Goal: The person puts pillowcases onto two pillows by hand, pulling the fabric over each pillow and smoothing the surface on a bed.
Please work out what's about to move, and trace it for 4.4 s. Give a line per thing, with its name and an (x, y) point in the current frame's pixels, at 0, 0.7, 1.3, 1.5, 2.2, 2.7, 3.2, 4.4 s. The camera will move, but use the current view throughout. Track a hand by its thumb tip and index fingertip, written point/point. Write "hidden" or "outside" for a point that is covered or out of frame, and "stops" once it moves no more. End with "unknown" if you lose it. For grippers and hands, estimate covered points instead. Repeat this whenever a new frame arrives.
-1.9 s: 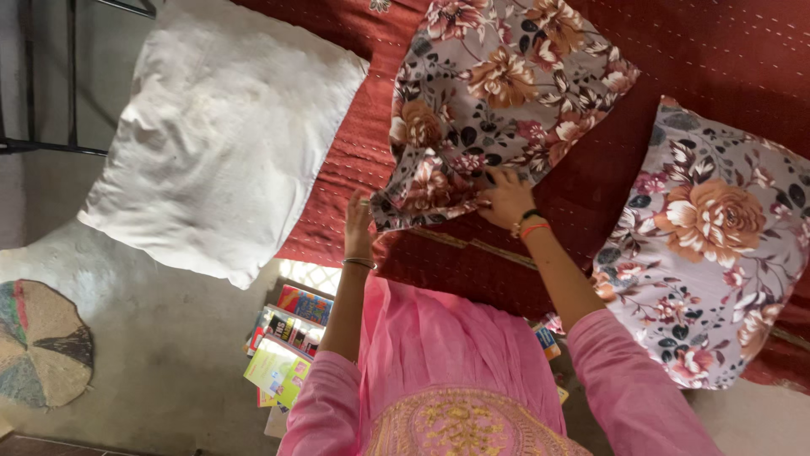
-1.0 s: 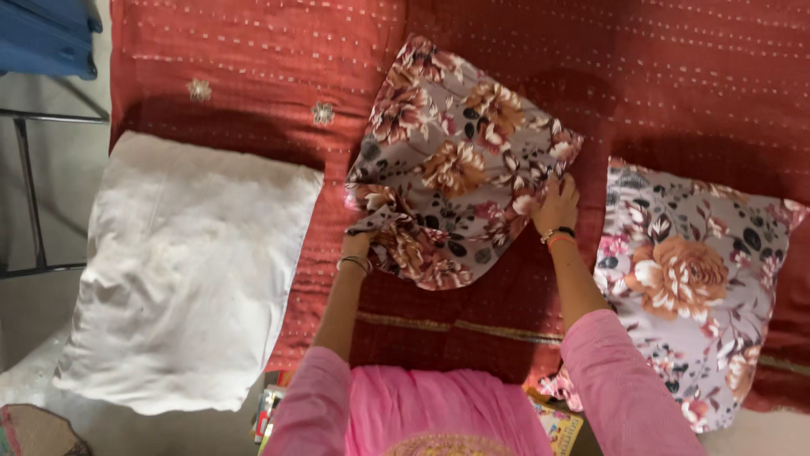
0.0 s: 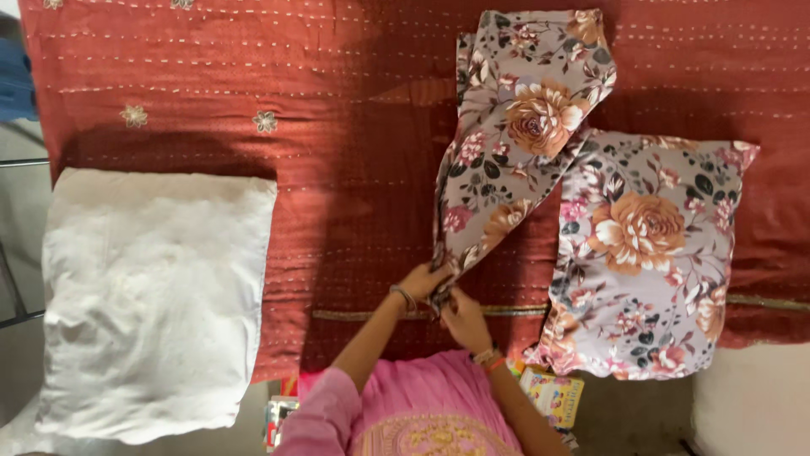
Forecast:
floral pillowcase: (519, 133) (476, 204) outside outside (403, 120) (398, 173) (391, 180) (391, 180)
white pillow: (157, 301) (157, 301) (157, 301) (157, 301) (157, 301) (157, 301) (157, 301) (273, 285)
left hand: (449, 268)/(444, 284) (364, 308)/(385, 297) outside outside (340, 224)/(327, 220) (328, 309)/(318, 302) (214, 345)/(204, 339) (327, 376)/(319, 339)
right hand: (446, 306)/(442, 295) (510, 210)/(501, 205) outside outside (524, 219)/(524, 208) (489, 276)/(500, 258) (370, 293)/(369, 279) (256, 350)/(271, 301)

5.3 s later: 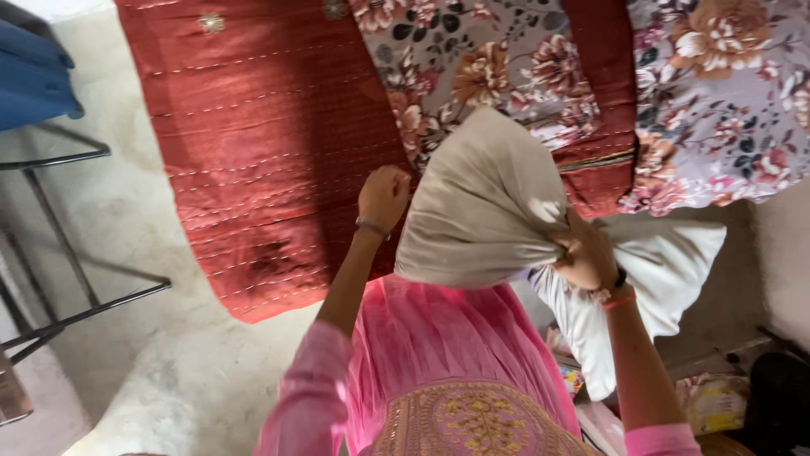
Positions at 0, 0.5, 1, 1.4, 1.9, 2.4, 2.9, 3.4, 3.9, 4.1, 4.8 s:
floral pillowcase: (475, 44) (457, 36) (465, 24) (452, 11) outside outside outside outside outside outside outside
white pillow: (538, 234) (605, 227) (631, 175) (644, 148) (591, 106) (623, 74) (634, 46) (635, 49) (639, 58) (652, 51) (583, 108)
left hand: (406, 179)/(403, 179) (422, 144)/(419, 139) (414, 133)/(413, 128) (434, 145)/(400, 129) (412, 92)/(411, 96) (448, 66)/(443, 72) (470, 71)/(462, 76) (500, 93)/(493, 92) (491, 90)/(476, 80) (478, 72)/(471, 63) (458, 141)/(454, 144)
right hand: (553, 257)/(546, 237) (589, 276)/(584, 260) (600, 201)/(599, 186) (598, 191)/(609, 167) (551, 161)/(573, 150) (466, 153)/(466, 109) (490, 111)/(473, 80) (500, 76)/(508, 49) (490, 107)/(497, 66) (487, 110)/(501, 63) (567, 88)/(602, 56)

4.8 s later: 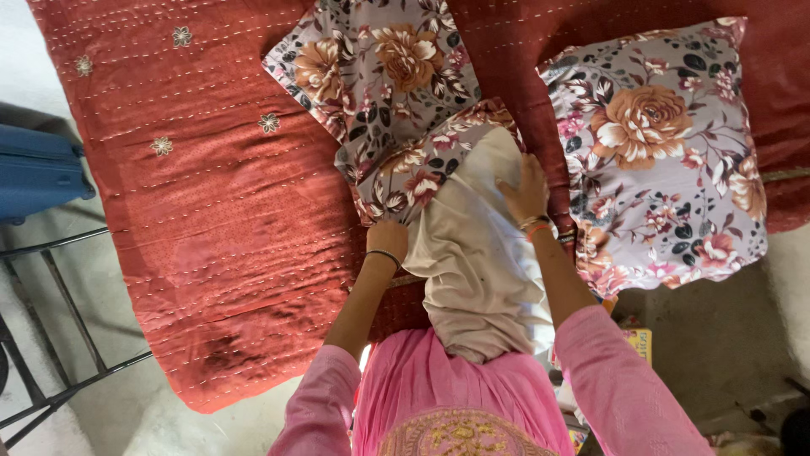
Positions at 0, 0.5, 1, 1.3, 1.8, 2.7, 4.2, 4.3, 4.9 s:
floral pillowcase: (390, 99) (386, 103) (394, 112) (396, 135) (384, 134) (398, 139) (396, 125) (396, 131) (399, 134)
white pillow: (475, 234) (464, 245) (454, 255) (460, 280) (446, 283) (449, 283) (479, 240) (486, 241) (468, 246)
left hand: (400, 233)/(398, 236) (410, 198)/(408, 191) (415, 188)/(413, 181) (445, 249)/(446, 239) (482, 213)/(479, 219) (443, 234)/(442, 224) (394, 281)/(396, 273) (410, 292)/(410, 284) (420, 256)/(395, 234)
right hand: (499, 180)/(526, 152) (493, 198)/(507, 193) (467, 228)/(492, 198) (459, 237)/(491, 207) (438, 253)/(467, 226) (458, 248)/(481, 224) (423, 251)/(414, 233) (422, 238)/(419, 224) (429, 285)/(428, 257)

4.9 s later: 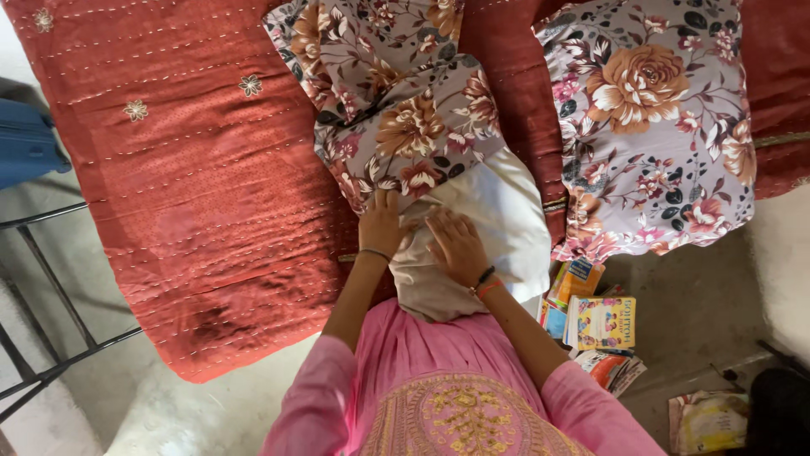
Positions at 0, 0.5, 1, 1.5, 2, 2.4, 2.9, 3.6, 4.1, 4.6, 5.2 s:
floral pillowcase: (399, 91) (399, 111) (395, 114) (389, 131) (397, 135) (405, 148) (404, 148) (460, 87) (439, 86) (446, 115) (437, 132)
white pillow: (468, 209) (467, 233) (430, 253) (442, 285) (444, 264) (449, 275) (455, 265) (466, 225) (487, 220) (488, 267) (495, 265)
left hand: (419, 220)/(394, 197) (430, 250)/(442, 238) (439, 209)/(452, 180) (466, 259)/(466, 247) (392, 248)/(387, 229) (423, 299)/(396, 282) (399, 278)/(379, 262) (545, 244)/(546, 226) (469, 187)/(464, 152) (473, 260)/(481, 247) (418, 258)/(419, 251)
right hand: (428, 248)/(428, 220) (504, 164)/(531, 137) (450, 227)/(457, 200) (427, 247)/(439, 223) (495, 203)/(505, 200) (471, 255)/(507, 221) (445, 261)/(468, 238) (498, 215)/(490, 198) (562, 240)/(556, 229) (508, 231)/(522, 205) (552, 197)/(567, 193)

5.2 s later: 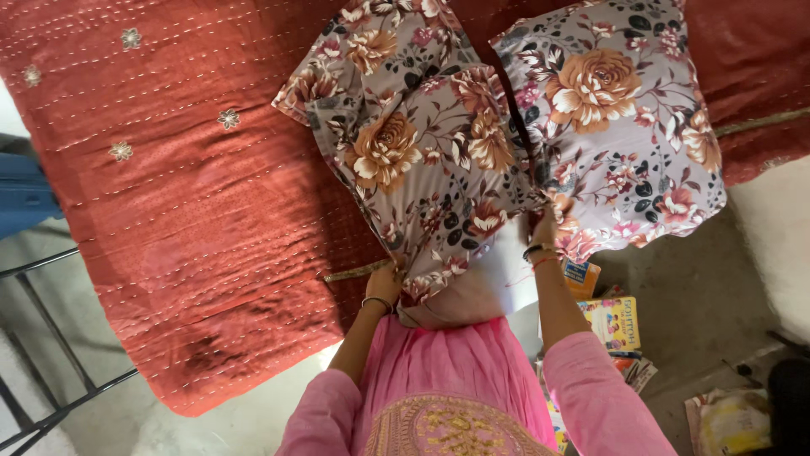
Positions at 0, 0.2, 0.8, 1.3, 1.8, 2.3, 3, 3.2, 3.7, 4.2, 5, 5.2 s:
floral pillowcase: (411, 146) (412, 150) (431, 148) (443, 100) (410, 131) (409, 128) (380, 160) (385, 157) (390, 174) (382, 178) (394, 208) (337, 226)
white pillow: (478, 272) (479, 272) (466, 290) (573, 216) (507, 210) (517, 210) (483, 222) (477, 233) (491, 273) (488, 253) (508, 248) (462, 261)
left hand: (402, 270)/(402, 264) (401, 271)/(397, 269) (412, 261)/(393, 226) (459, 225)/(439, 197) (420, 245)/(413, 230) (437, 251)/(436, 238) (459, 219)/(453, 192) (451, 194)/(454, 164) (507, 233)/(509, 219) (424, 285)/(419, 287) (450, 350)/(444, 341) (426, 375)/(423, 372)
right hand: (529, 202)/(543, 197) (529, 187)/(535, 185) (534, 198)/(538, 189) (473, 188)/(491, 156) (455, 255)/(453, 229) (463, 276)/(463, 242) (505, 192)/(519, 158) (493, 236)/(502, 210) (468, 237)/(476, 207) (522, 193)/(537, 172) (431, 265)/(431, 252) (401, 295)/(400, 283)

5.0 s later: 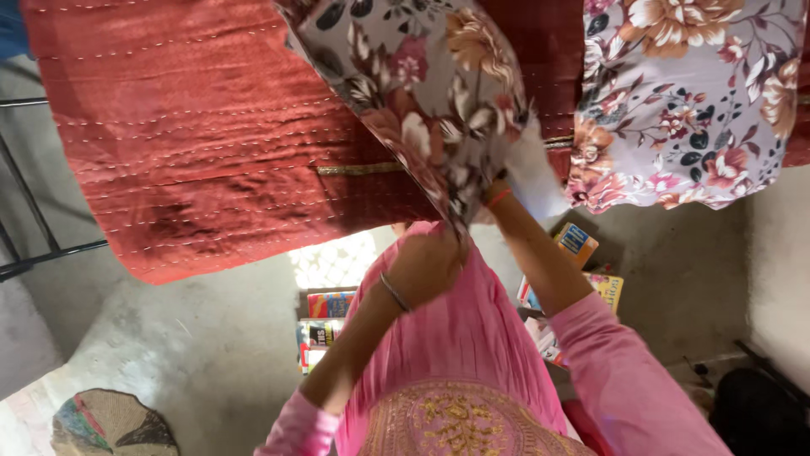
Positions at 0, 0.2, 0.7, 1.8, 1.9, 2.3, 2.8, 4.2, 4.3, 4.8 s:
floral pillowcase: (418, 89) (347, 97) (308, 119) (310, 130) (309, 128) (302, 126) (323, 109) (354, 122) (336, 132) (301, 135)
white pillow: (529, 171) (477, 175) (436, 195) (421, 214) (422, 211) (413, 214) hidden (445, 177) (442, 190) (413, 190)
left hand: (454, 253)/(448, 244) (419, 279)/(416, 277) (401, 213)/(393, 187) (417, 140)/(417, 132) (422, 143)/(421, 139) (424, 144)/(418, 142) (484, 178)/(473, 184) (394, 285)/(392, 295) (383, 285)/(377, 292) (367, 184)/(365, 173)
right hand: (440, 176)/(443, 163) (402, 201)/(402, 188) (447, 195)/(456, 162) (425, 208)/(423, 181) (425, 206)/(424, 180) (415, 204)/(426, 174) (413, 168)/(420, 151) (382, 180)/(388, 178) (383, 218)/(388, 217) (437, 196)/(442, 184)

